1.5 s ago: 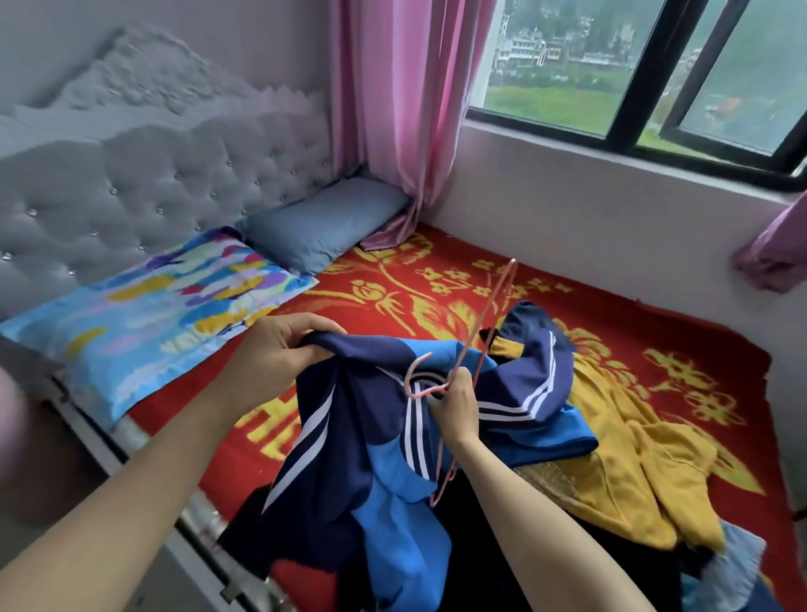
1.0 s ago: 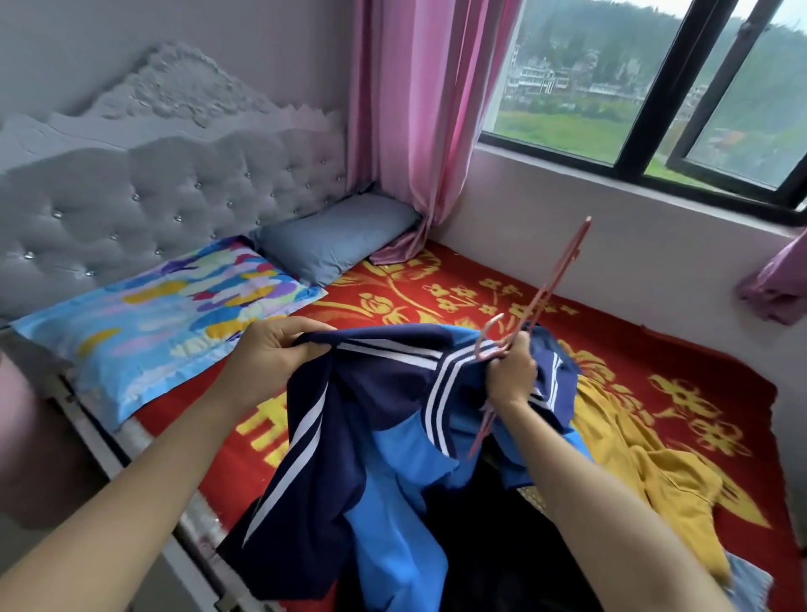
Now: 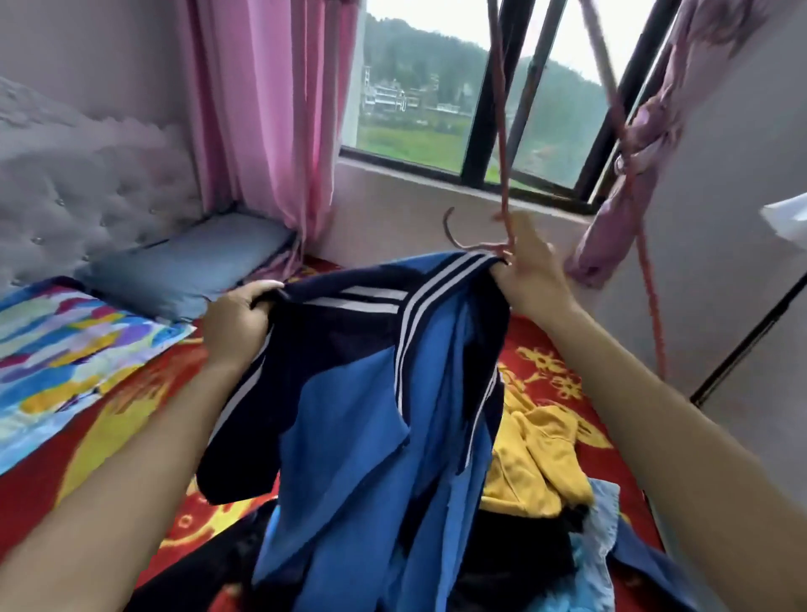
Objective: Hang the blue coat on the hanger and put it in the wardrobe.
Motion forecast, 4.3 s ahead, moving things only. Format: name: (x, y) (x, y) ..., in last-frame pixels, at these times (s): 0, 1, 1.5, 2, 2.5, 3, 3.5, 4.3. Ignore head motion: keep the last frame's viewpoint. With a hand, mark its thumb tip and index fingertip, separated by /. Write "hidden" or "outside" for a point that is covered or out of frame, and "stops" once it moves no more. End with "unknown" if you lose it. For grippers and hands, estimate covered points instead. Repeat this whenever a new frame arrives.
blue and navy jacket with white stripes: (372, 429) (352, 531) (350, 550) (347, 559) (361, 550) (360, 550) (360, 538) (353, 500)
pink hanger: (561, 227) (486, 411) (500, 415) (502, 445) (461, 487) (447, 500) (416, 427) (385, 353)
left hand: (272, 299)/(279, 285) (342, 485)/(354, 458) (314, 454)/(321, 438) (320, 426)/(324, 418) (369, 403)/(370, 399) (415, 447)/(399, 450) (351, 397)/(366, 379) (314, 358)/(322, 323)
right hand: (503, 265)/(491, 229) (398, 395)/(394, 393) (433, 435)/(442, 438) (490, 403)/(497, 426) (451, 438)/(454, 459) (439, 440)/(437, 462) (489, 398)/(480, 407) (494, 404)/(493, 402)

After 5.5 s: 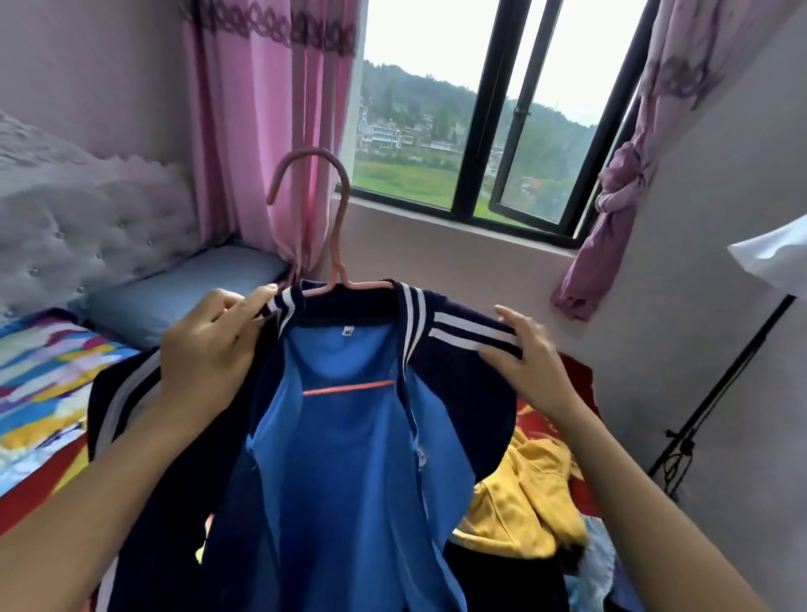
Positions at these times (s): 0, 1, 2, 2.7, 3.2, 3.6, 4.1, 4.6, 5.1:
blue and navy jacket with white stripes: (334, 461) (340, 435) (254, 508) hidden hidden hidden hidden hidden hidden
pink hanger: (343, 315) (354, 263) (208, 321) hidden hidden hidden hidden hidden hidden
left hand: (252, 316)/(261, 286) (316, 244)/(288, 250) (15, 380)/(31, 359) unknown
right hand: (479, 348)/(485, 323) (450, 307)/(457, 315) (299, 290)/(351, 304) unknown

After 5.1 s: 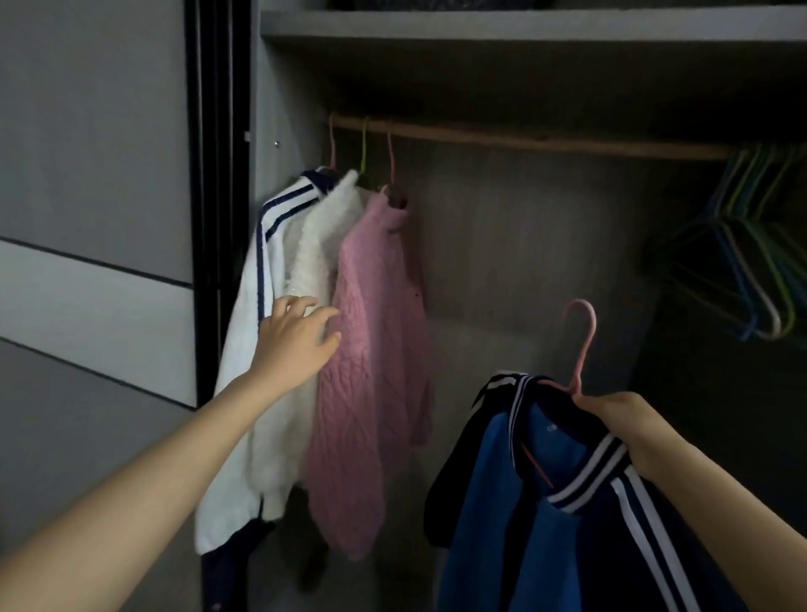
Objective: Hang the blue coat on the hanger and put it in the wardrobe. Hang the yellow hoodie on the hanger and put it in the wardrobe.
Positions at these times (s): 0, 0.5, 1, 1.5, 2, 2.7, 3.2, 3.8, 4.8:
blue and navy jacket with white stripes: (549, 517) (516, 403) (488, 318) (457, 293) (420, 303) (403, 315) (412, 295) stops
pink hanger: (570, 397) (535, 255) (520, 172) (466, 165) (445, 166) (425, 174) stops
blue hanger: (716, 246) (716, 246) (716, 246) (716, 246) (716, 246) (716, 246) (716, 246) (718, 251) (646, 310)
left hand: (337, 326)/(336, 304) (351, 278)/(345, 247) (378, 227)/(367, 200) (359, 240)/(358, 219) (355, 239)/(363, 220) (352, 221)/(356, 235) (475, 218)/(470, 213) (586, 270)/(578, 272) (549, 287)/(558, 276)
right hand: (569, 401)/(567, 417) (536, 267)/(534, 279) (511, 185)/(511, 190) (459, 177)/(463, 179) (436, 176)/(435, 179) (410, 180)/(408, 188) (538, 187)/(552, 194) (771, 264)/(763, 259) outside

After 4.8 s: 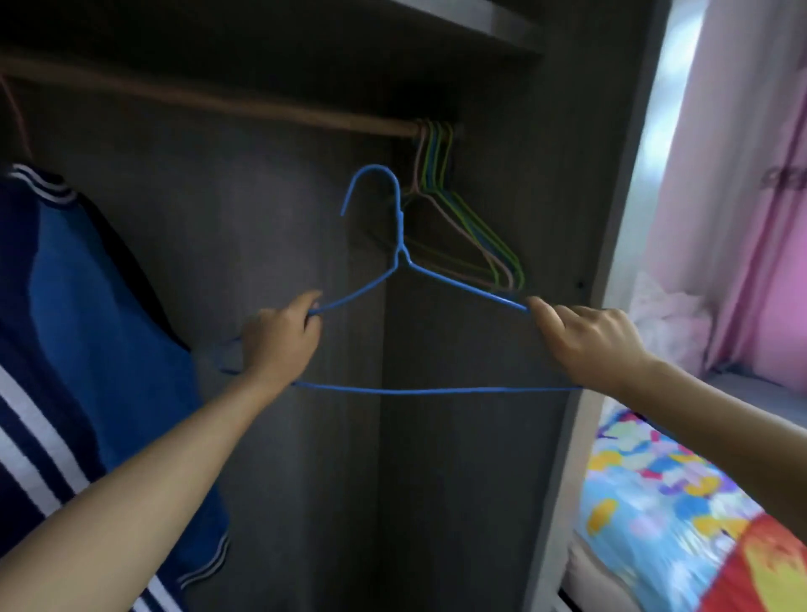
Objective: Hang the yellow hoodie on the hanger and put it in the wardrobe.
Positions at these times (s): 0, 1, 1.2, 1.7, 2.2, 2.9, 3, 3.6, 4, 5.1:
left hand: (307, 306)/(311, 288) outside unknown

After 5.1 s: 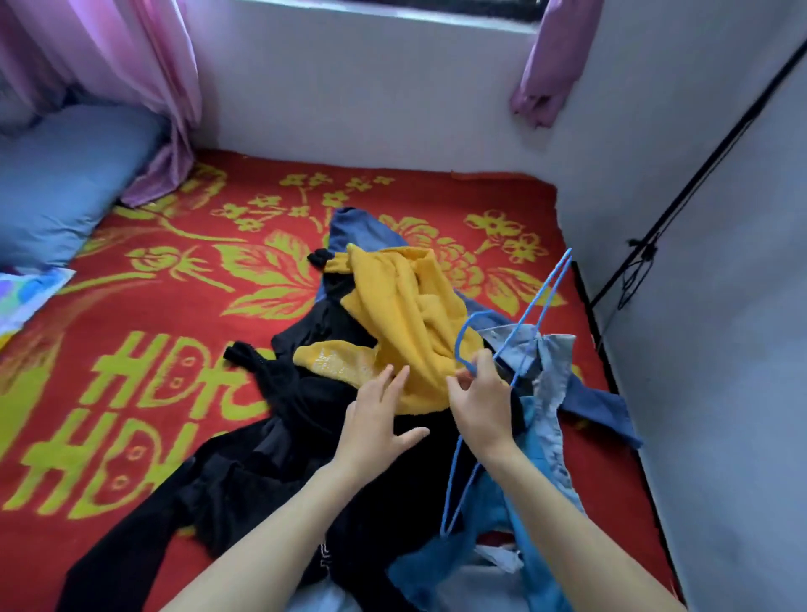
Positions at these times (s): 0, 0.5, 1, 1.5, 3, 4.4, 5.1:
blue hanger: (492, 379) (471, 533) (459, 487) (258, 334) (243, 434) (215, 478) (213, 492)
yellow hoodie: (403, 322) (339, 388) (327, 404) (257, 461) (204, 519) (211, 515) (221, 509)
left hand: (428, 424)/(404, 362) (290, 385)/(296, 381) (186, 232)/(203, 246) (63, 408)/(50, 436) (27, 568)/(33, 576) outside/(77, 604) (143, 585)/(151, 579)
right hand: (450, 378)/(461, 372) (425, 443)/(464, 469) (377, 425)/(372, 417) (260, 363)/(246, 360) (214, 439)/(215, 457) (202, 560)/(189, 537) (200, 555)/(191, 555)

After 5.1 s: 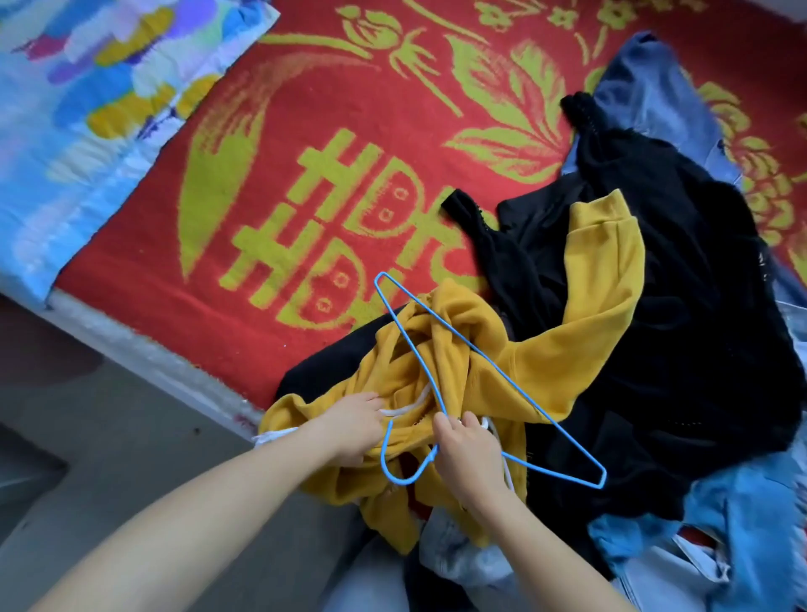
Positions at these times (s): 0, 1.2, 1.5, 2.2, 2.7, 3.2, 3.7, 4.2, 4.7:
blue hanger: (469, 391) (761, 352) outside outside outside outside outside outside outside
yellow hoodie: (435, 391) (591, 516) outside outside outside (686, 590) outside outside outside
left hand: (367, 439)/(367, 431) (612, 375)/(695, 355) unknown
right hand: (454, 452)/(446, 450) (658, 443)/(690, 424) outside unknown

